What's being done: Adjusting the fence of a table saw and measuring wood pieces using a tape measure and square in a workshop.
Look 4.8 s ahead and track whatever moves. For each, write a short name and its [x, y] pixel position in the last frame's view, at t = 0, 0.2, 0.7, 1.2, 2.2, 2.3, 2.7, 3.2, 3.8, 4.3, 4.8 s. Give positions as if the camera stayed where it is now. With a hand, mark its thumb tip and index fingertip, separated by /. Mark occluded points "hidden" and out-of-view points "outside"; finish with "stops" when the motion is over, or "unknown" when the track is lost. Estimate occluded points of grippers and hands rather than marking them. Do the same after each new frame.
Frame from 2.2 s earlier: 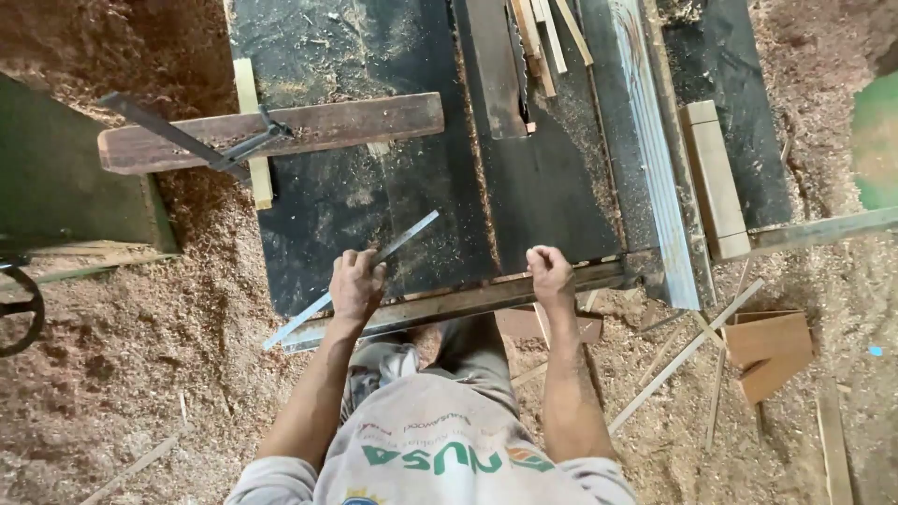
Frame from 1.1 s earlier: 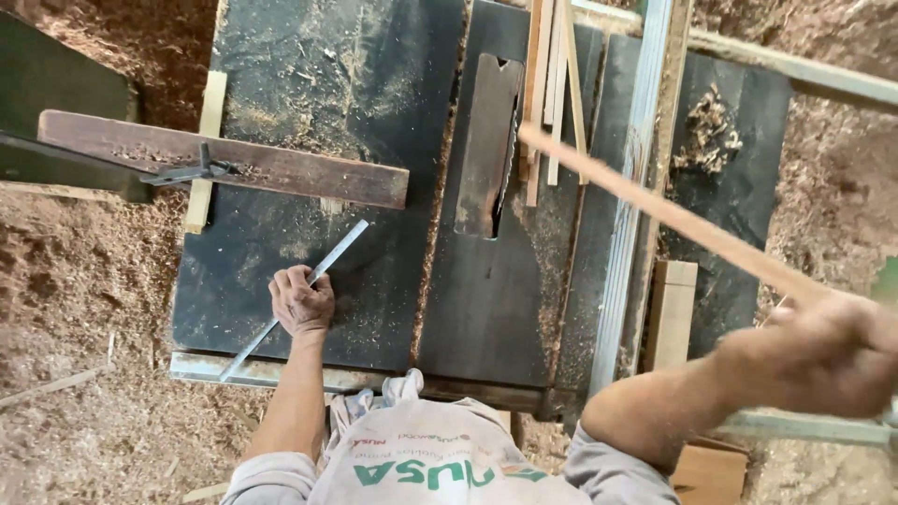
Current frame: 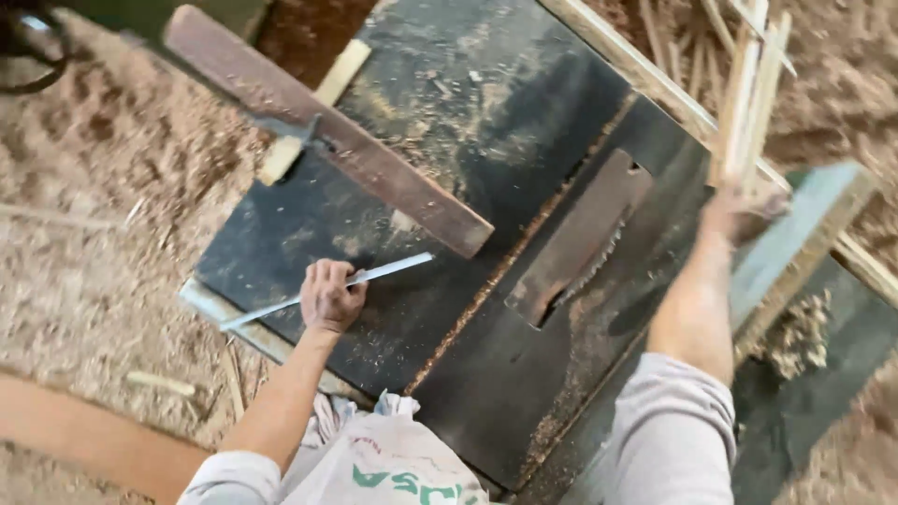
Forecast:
steel ruler: [327, 292] [323, 288] [354, 293] [499, 317] [565, 285] [568, 281] [601, 360] [537, 372] stops
left hand: [361, 274]/[348, 272] [358, 275]/[345, 271] [386, 293]/[380, 290] [442, 324]/[441, 297] [403, 299]/[389, 266] [403, 298]/[389, 266] [405, 299]/[390, 265] [406, 298]/[390, 265] [263, 147]/[233, 129] [258, 88]/[274, 99] [268, 81]/[284, 96]
right hand: [737, 196]/[757, 194] [726, 160]/[769, 158] [402, 345]/[412, 319] [555, 368]/[557, 370] [611, 323]/[619, 331] [610, 323]/[618, 330] [531, 362]/[537, 361] [488, 365]/[496, 361] [371, 210]/[368, 221] [300, 95]/[337, 139] [311, 130]/[328, 145]

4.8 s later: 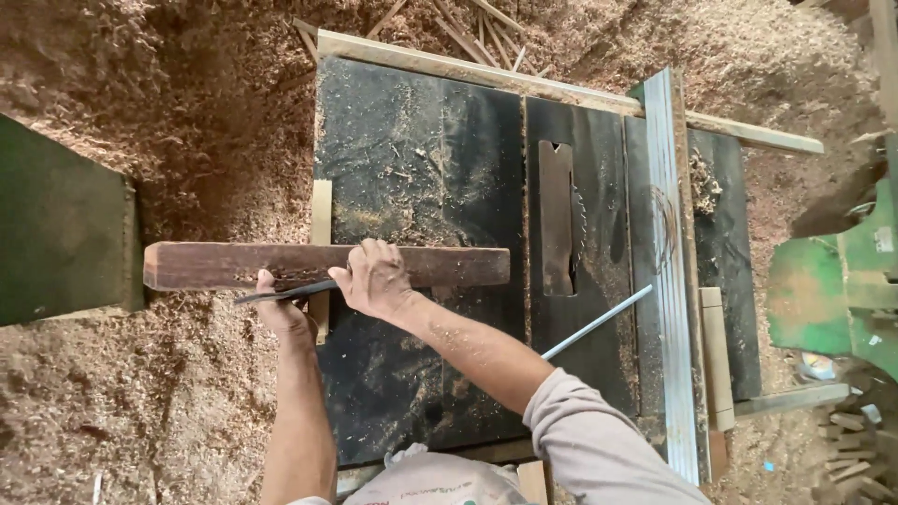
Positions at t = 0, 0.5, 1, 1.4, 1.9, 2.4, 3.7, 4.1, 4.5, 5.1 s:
black metal F-clamp: [297, 292] [288, 294] [285, 297] [286, 295] [284, 295] [282, 297] [311, 289] [308, 291] [309, 288] [316, 285]
right hand: [337, 272]/[358, 274] [314, 289]/[349, 276] [325, 275]/[345, 275] [329, 294]/[350, 290] [345, 287]/[355, 269] [310, 281]/[342, 264] [347, 289]/[355, 256] [339, 304]/[339, 288] [322, 298]/[349, 293] [364, 293]/[339, 280]

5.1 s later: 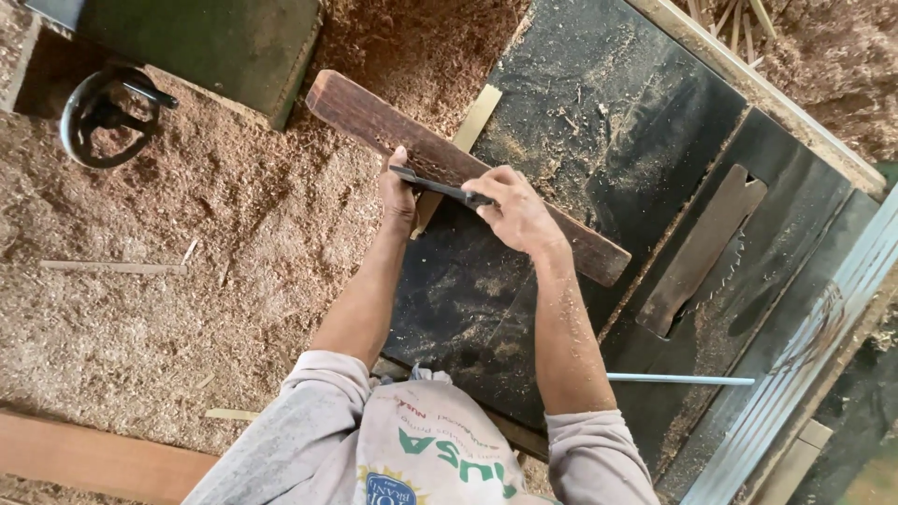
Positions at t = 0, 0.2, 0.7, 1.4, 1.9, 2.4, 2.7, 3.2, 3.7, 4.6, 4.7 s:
dark brown wooden plank: [467, 175] [467, 175] [467, 175] [470, 178] [475, 181] [497, 194] [508, 206] [508, 206] [501, 202] stops
black metal F-clamp: [432, 185] [434, 183] [426, 191] [407, 214] [238, 228] [270, 311] stops
left hand: [401, 147]/[405, 144] [401, 146]/[405, 147] [394, 183]/[411, 177] [400, 201]/[391, 215] [243, 237]/[235, 260] [519, 282]/[514, 240] [568, 285]/[598, 231] [571, 284]/[603, 233] [565, 281]/[593, 232] [596, 375]/[591, 367] [595, 370]/[588, 366]
right hand: [478, 214]/[465, 189] [479, 213]/[514, 163] [475, 214]/[511, 166] [484, 219]/[511, 168] [479, 216]/[515, 171] [558, 283]/[586, 269] [683, 395]/[707, 386] [682, 380]/[689, 377] [681, 389]/[692, 384] [666, 393]/[681, 391] [664, 395]/[681, 391]

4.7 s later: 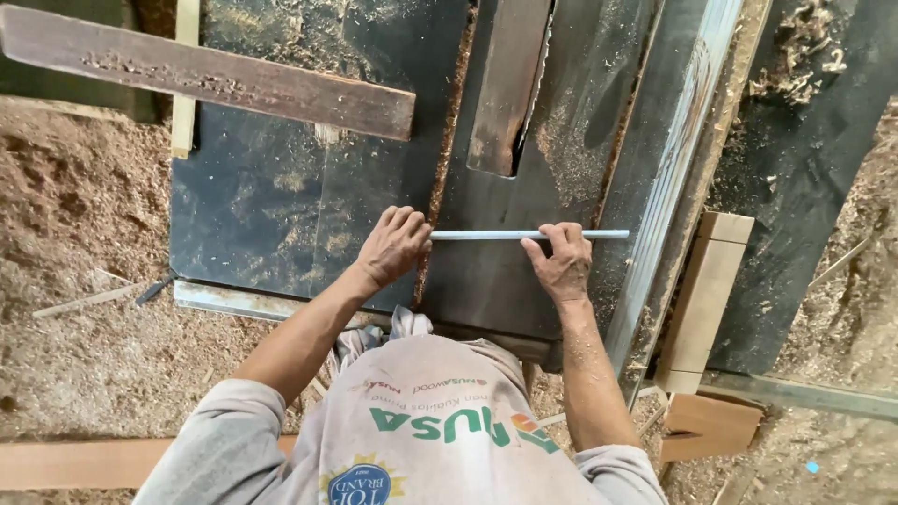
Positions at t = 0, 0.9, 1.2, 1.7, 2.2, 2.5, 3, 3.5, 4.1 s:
steel ruler: [516, 234] [628, 141] [625, 141] [641, 135] [638, 83] [621, 73] [566, 110] [528, 156] [525, 145]
dark brown wooden plank: [208, 74] [208, 74] [208, 74] [208, 74] [208, 74] [208, 74] [208, 74] [233, 85] [229, 87]
left hand: [433, 238]/[423, 235] [477, 146]/[490, 119] [528, 113]/[544, 88] [537, 88]/[546, 67] [538, 95]/[553, 68] [541, 87]/[542, 83] [531, 86]/[542, 72] [418, 87]/[400, 56] [395, 160]/[387, 80]
right hand: [522, 241]/[541, 230] [610, 187]/[606, 184] [593, 205]/[587, 201] [602, 203]/[598, 195] [621, 182]/[619, 175] [620, 179]/[620, 171] [611, 181]/[609, 173] [577, 166]/[577, 163] [569, 157]/[568, 152]

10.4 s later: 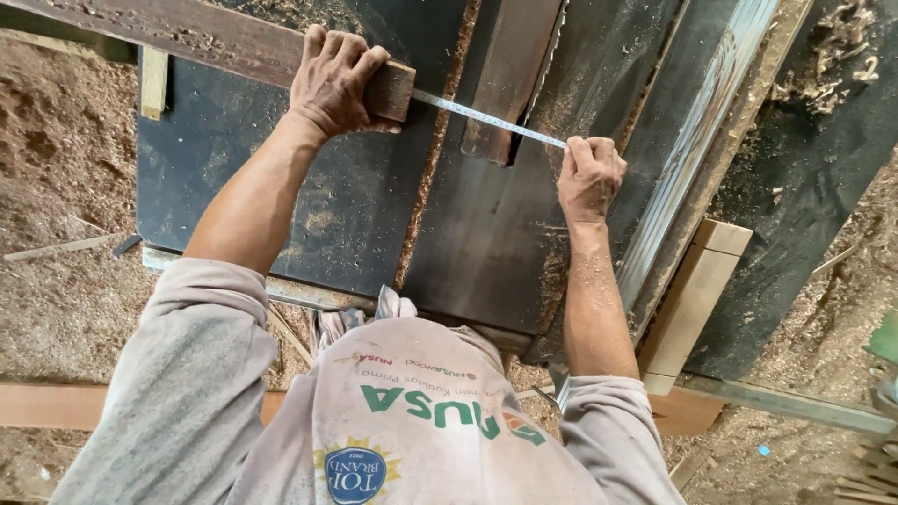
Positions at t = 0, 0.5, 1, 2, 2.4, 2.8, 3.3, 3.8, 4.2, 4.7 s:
steel ruler: [523, 130] [524, 131] [526, 131] [524, 131] [524, 132] [524, 132] [522, 133] [573, 161] [571, 263] [537, 251]
left hand: [392, 134]/[383, 56] [392, 131]/[384, 57] [392, 131]/[385, 57] [392, 130]/[383, 58] [392, 129]/[385, 58] [392, 131]/[385, 58] [392, 132]/[383, 55] [395, 133]/[382, 49] [376, 146]/[328, 85] [216, 114]/[159, 98]
right hand: [571, 149]/[568, 145] [571, 148]/[569, 146] [573, 148]/[570, 149] [571, 146]/[569, 146] [573, 146]/[569, 147] [572, 145]/[569, 147] [572, 147]/[568, 146] [577, 237]/[575, 233] [572, 292]/[590, 288] [393, 155]/[414, 116]

